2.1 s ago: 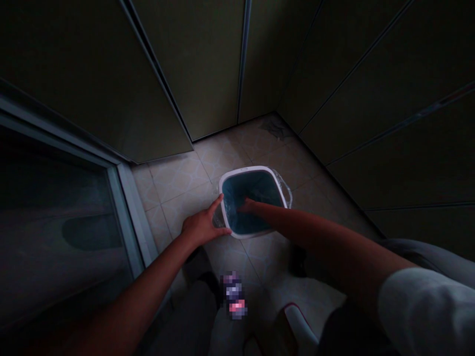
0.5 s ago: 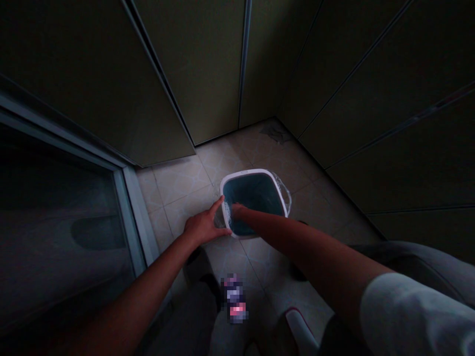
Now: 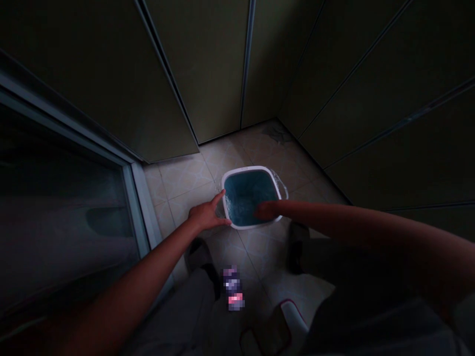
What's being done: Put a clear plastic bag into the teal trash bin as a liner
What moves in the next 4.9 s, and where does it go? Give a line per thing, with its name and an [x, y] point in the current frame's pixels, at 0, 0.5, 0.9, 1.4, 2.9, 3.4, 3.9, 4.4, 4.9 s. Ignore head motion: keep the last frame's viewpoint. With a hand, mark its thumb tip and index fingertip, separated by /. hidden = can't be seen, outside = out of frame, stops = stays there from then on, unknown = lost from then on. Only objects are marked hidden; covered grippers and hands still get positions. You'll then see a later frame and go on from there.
white hinged bin rim: [252, 198] [252, 198] [252, 198] [252, 198] [252, 197] [255, 196] [252, 170] [248, 143] [248, 144]
left hand: [232, 222]/[222, 191] [231, 212]/[225, 196] [219, 214]/[212, 221] unknown

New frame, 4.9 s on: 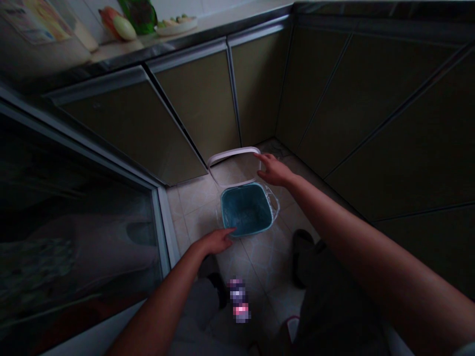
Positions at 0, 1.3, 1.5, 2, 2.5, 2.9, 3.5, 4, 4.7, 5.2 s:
clear plastic bag: [246, 210] [246, 216] [245, 227] [264, 307] outside [266, 301] [257, 256] [256, 252] stops
white hinged bin rim: [235, 167] [236, 170] [236, 170] [236, 170] [236, 170] [236, 170] [236, 170] [236, 170] [235, 167] [243, 198]
left hand: [231, 243]/[236, 230] [210, 208]/[208, 214] [200, 210]/[201, 216] [133, 302]/[153, 278] outside/[134, 333] [196, 255]/[204, 250] [220, 228]/[220, 228] [218, 214]/[219, 212] [218, 220]/[217, 212] [222, 230]/[221, 233]
right hand: [259, 173]/[255, 154] [272, 197]/[275, 206] [272, 191]/[277, 202] [347, 243]/[348, 243] outside [315, 250]/[324, 261] [289, 220]/[291, 223] [286, 217]/[292, 216] [256, 156]/[258, 150] [272, 197]/[267, 192]

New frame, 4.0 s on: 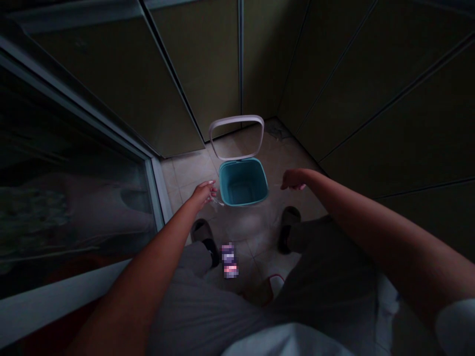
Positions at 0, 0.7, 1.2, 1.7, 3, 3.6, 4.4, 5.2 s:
clear plastic bag: [249, 220] [245, 219] [246, 218] [249, 220] [249, 231] [255, 239] [255, 239] [244, 225]
white hinged bin rim: [237, 137] [236, 138] [242, 169] [242, 183] stops
left hand: [215, 184]/[216, 183] [215, 188]/[214, 182] [219, 198]/[217, 202] [221, 198]/[219, 202] [236, 201]/[221, 208] [142, 162]/[182, 186] [165, 114]/[186, 145] [218, 201]/[214, 203]
right hand: [279, 191]/[285, 190] [257, 129]/[260, 123] [269, 170]/[264, 166] [269, 192]/[267, 183] [265, 185]/[276, 191] unknown

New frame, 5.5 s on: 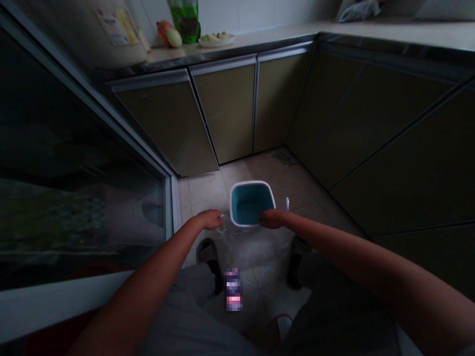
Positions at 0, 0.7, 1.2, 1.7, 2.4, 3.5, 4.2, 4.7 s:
clear plastic bag: [251, 244] [252, 244] [255, 240] [255, 238] [255, 239] [282, 277] hidden [272, 325]
white hinged bin rim: [252, 204] [251, 196] [248, 179] [248, 162] [249, 162] [250, 168] stops
left hand: [222, 221]/[220, 225] [223, 222]/[222, 224] [225, 225]/[221, 227] [225, 224]/[220, 227] [228, 226]/[224, 227] [234, 212]/[236, 211] unknown
right hand: [262, 224]/[261, 224] [265, 212]/[261, 208] [262, 178]/[265, 175] [264, 157]/[263, 149] [272, 164]/[268, 148] [311, 231]/[314, 242] unknown

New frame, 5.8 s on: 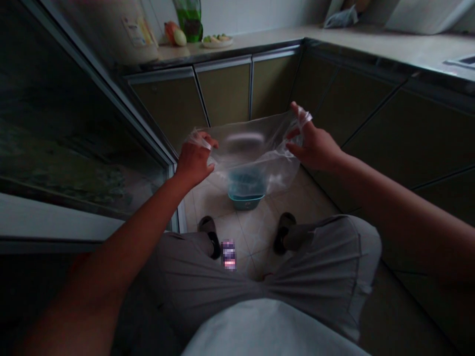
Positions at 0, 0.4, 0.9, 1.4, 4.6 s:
clear plastic bag: [251, 158] [247, 145] [245, 173] [244, 182] [242, 171]
left hand: [216, 164]/[217, 148] [216, 171]/[216, 156] [219, 186]/[220, 170] [222, 179]/[218, 173] [229, 172]/[231, 171]
right hand: [288, 148]/[294, 103] [286, 152]/[291, 115] [277, 185]/[276, 161] [275, 180]/[273, 170] unknown

